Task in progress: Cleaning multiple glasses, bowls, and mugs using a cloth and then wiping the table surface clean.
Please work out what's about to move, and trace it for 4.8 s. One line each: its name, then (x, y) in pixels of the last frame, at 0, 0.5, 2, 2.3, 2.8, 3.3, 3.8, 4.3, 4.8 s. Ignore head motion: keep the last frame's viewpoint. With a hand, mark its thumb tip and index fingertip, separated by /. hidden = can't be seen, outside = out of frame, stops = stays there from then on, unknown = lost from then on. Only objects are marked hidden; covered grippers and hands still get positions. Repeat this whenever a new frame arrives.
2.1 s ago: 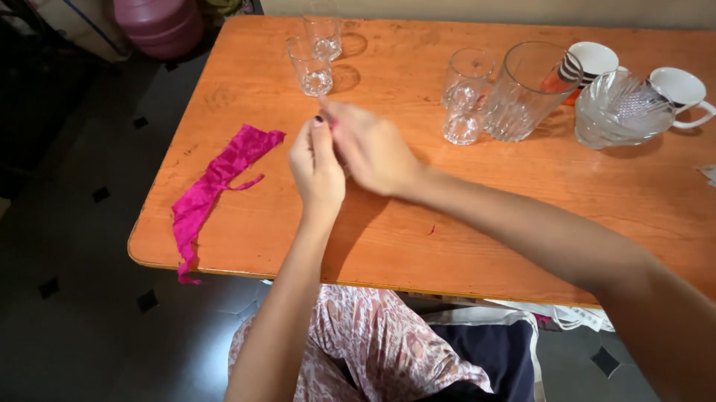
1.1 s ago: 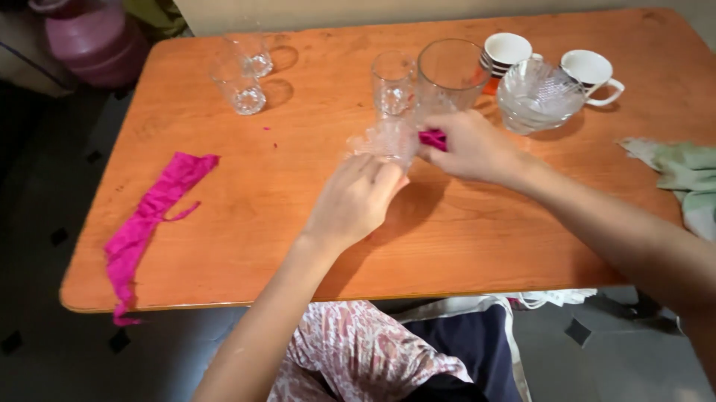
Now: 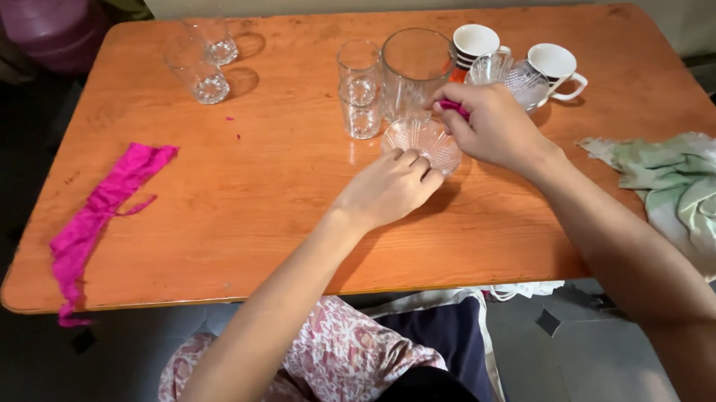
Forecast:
small ribbed glass bowl: (422, 147) (405, 126) stops
crumpled magenta cloth: (453, 108) (295, 134) (207, 71) (197, 69) (192, 82) (201, 65) (215, 74) (211, 97) (200, 55)
small clear drinking glass: (199, 73) (199, 73) (205, 101) (197, 100) (198, 103) (204, 94) (214, 96) (211, 118) (199, 95)
left hand: (424, 186)/(425, 179) (249, 109)/(244, 112) (175, 70)/(198, 83) (148, 68)/(207, 85) (144, 65)/(210, 83) (180, 75)/(207, 84) (185, 75)/(220, 86) (191, 88)/(223, 99) (177, 94)/(203, 88)
right hand: (444, 110)/(433, 105) (300, 144)/(292, 118) (206, 130)/(215, 88) (197, 137)/(190, 86) (212, 123)/(193, 62) (199, 130)/(204, 84) (203, 118)/(203, 68) (203, 135)/(198, 73) (211, 76)/(200, 48)

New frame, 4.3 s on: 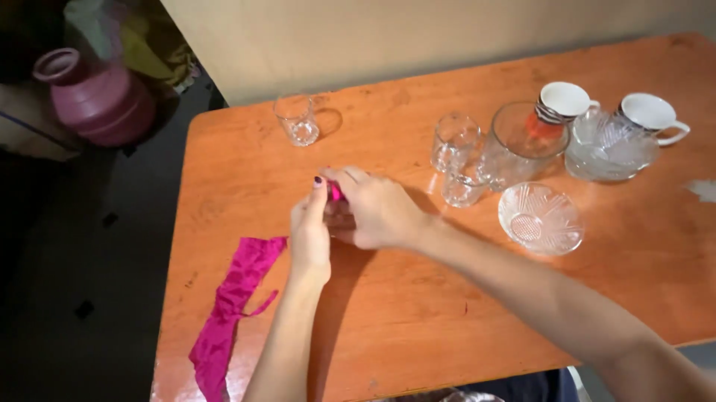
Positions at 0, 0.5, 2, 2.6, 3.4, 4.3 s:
crumpled magenta cloth: (336, 192) (342, 163) (340, 185) hidden hidden (339, 228)
small clear drinking glass: (338, 212) (335, 197) (344, 212) (344, 217) (357, 201) (337, 223)
left hand: (316, 186)/(341, 189) (308, 195)/(325, 182) (317, 202)/(335, 190) (302, 210)/(347, 182) (315, 213)/(359, 178) (309, 192)/(348, 183)
right hand: (329, 229)/(323, 171) (354, 181)/(340, 156) (349, 198)/(338, 182) (349, 206)/(327, 193) (361, 171)/(354, 165) (345, 219)/(317, 173)

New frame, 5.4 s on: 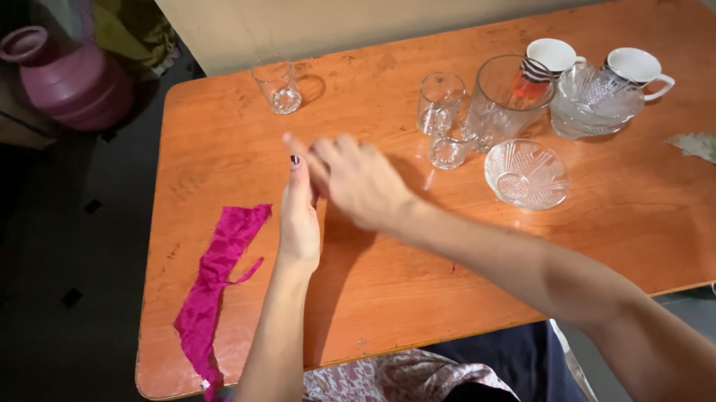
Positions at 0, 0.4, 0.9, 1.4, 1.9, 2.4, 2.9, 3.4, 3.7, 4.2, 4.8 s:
crumpled magenta cloth: (349, 190) (362, 186) (354, 121) (324, 163) (336, 147) (337, 139) (330, 161) (343, 147) (328, 162) (343, 148) (337, 155)
small clear drinking glass: (319, 188) (346, 182) (344, 198) (326, 202) (323, 154) (328, 142) (326, 159) (335, 150) (319, 159) (333, 150) (328, 160)
left hand: (292, 166)/(332, 168) (330, 172)/(335, 171) (338, 151)/(327, 181) (310, 154)/(313, 188) (289, 138)/(309, 143) (301, 149)/(316, 132) (294, 139)/(320, 136) (289, 142)/(313, 133) (284, 143)/(311, 132) (306, 151)/(311, 123) (346, 179)/(320, 143)
right hand: (328, 187)/(294, 132) (349, 165)/(334, 179) (348, 126)/(346, 103) (333, 158)/(326, 155) (334, 146)/(319, 150) (337, 152)/(316, 144) (327, 188)/(311, 171) (349, 147)/(328, 148) (324, 190)/(309, 166) (354, 139)/(331, 144) (343, 171)/(329, 170)

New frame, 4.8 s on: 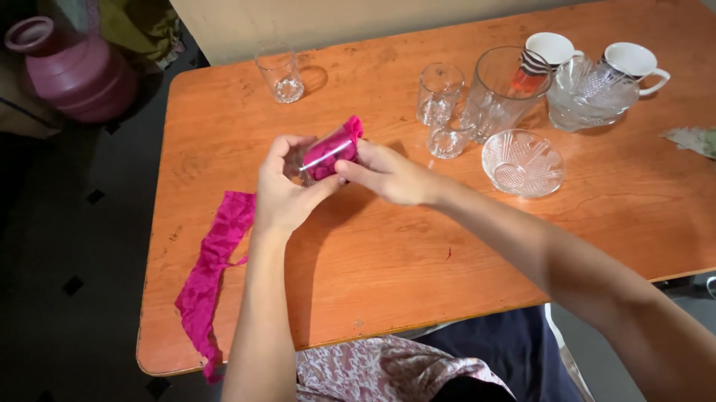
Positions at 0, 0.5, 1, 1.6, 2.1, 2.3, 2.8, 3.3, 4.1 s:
crumpled magenta cloth: (335, 151) (354, 131) (432, 98) (347, 135) (222, 55) (226, 72) (236, 121) (262, 182) (272, 184)
small clear drinking glass: (326, 156) (334, 156) (387, 154) (372, 157) stops
small clear drinking glass: (282, 76) (282, 76) (282, 76) (282, 76) (216, 112) (209, 112) (217, 132) (249, 172) (248, 178)
left hand: (343, 175)/(317, 139) (352, 165)/(317, 126) (409, 174)/(383, 133) (366, 157)/(349, 125) (240, 121)/(234, 106) (216, 112)/(213, 102) (207, 111)/(226, 115) (240, 148)/(255, 152) (225, 148)/(246, 142)
right hand: (340, 166)/(326, 166) (365, 135)/(360, 110) (473, 76)/(448, 54) (385, 125)/(358, 107) (222, 75)/(222, 45) (222, 85)/(235, 76) (231, 128)/(226, 123) (250, 206)/(233, 164) (259, 218)/(244, 189)

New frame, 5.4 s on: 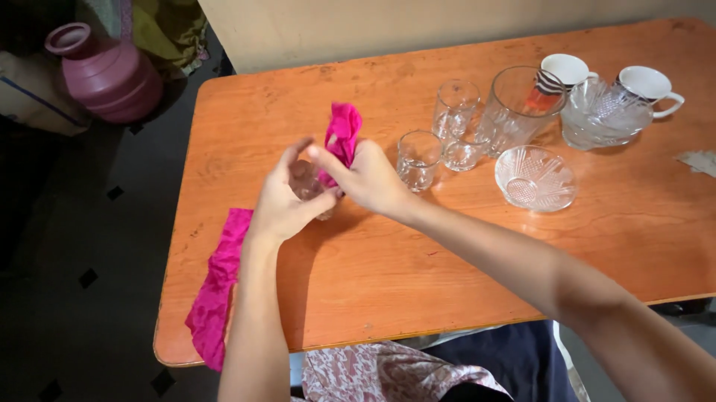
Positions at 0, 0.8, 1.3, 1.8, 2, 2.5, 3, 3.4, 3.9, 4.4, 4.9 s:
crumpled magenta cloth: (341, 136) (328, 135) (343, 132) (344, 138) (341, 116) (328, 130) (333, 145) (337, 157) (331, 159) (323, 146) (329, 144)
small clear drinking glass: (312, 186) (272, 155) (309, 156) (325, 168) (328, 164) (324, 172) (332, 183) (334, 176) (327, 181) (323, 177) (327, 174)
left hand: (337, 189)/(319, 142) (259, 136)/(254, 163) (303, 142)/(301, 163) (307, 138)/(326, 156) (313, 141)/(328, 163) (315, 145)/(326, 166) (324, 157)/(331, 165) (332, 166)/(339, 173) (329, 163)/(339, 163) (315, 156)/(324, 155) (325, 164)/(338, 170)
right hand: (314, 152)/(322, 175) (315, 165)/(365, 161) (355, 122)/(326, 114) (325, 137)/(328, 132) (345, 136)/(325, 122) (328, 187)/(320, 122) (321, 191)/(319, 142) (319, 186)/(326, 144) (321, 212)/(322, 174) (313, 190)/(322, 99) (323, 197)/(330, 96)

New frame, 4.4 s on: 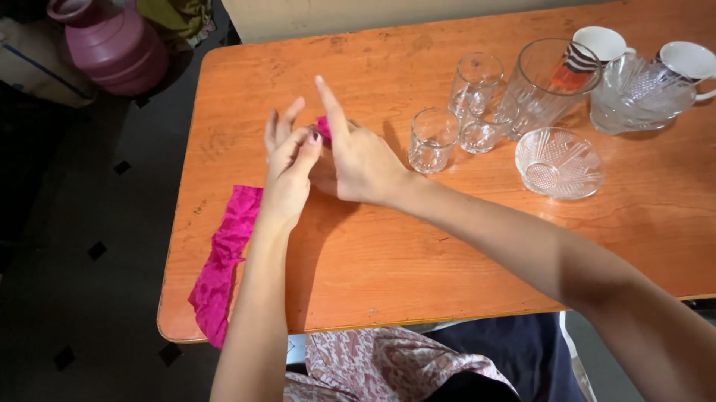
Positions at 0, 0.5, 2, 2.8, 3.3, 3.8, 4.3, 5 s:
crumpled magenta cloth: (324, 130) (330, 128) (310, 115) (351, 92) (371, 89) (429, 75) (429, 80) (325, 196)
small clear drinking glass: (323, 163) (328, 160) (316, 142) (316, 145) (355, 128) (398, 81) (403, 90) (392, 96)
left hand: (316, 140)/(326, 139) (327, 149)/(340, 155) (278, 127)/(293, 138) (287, 127)/(299, 140) (353, 105)/(351, 111) (399, 103)/(399, 91) (409, 110)/(401, 90) (252, 232)/(251, 222)
right hand: (313, 176)/(323, 80) (324, 184)/(332, 76) (353, 131)/(318, 75) (353, 85)/(335, 74) (374, 113)/(366, 86) (417, 84)/(434, 42) (419, 87)/(424, 73) (341, 210)/(307, 186)

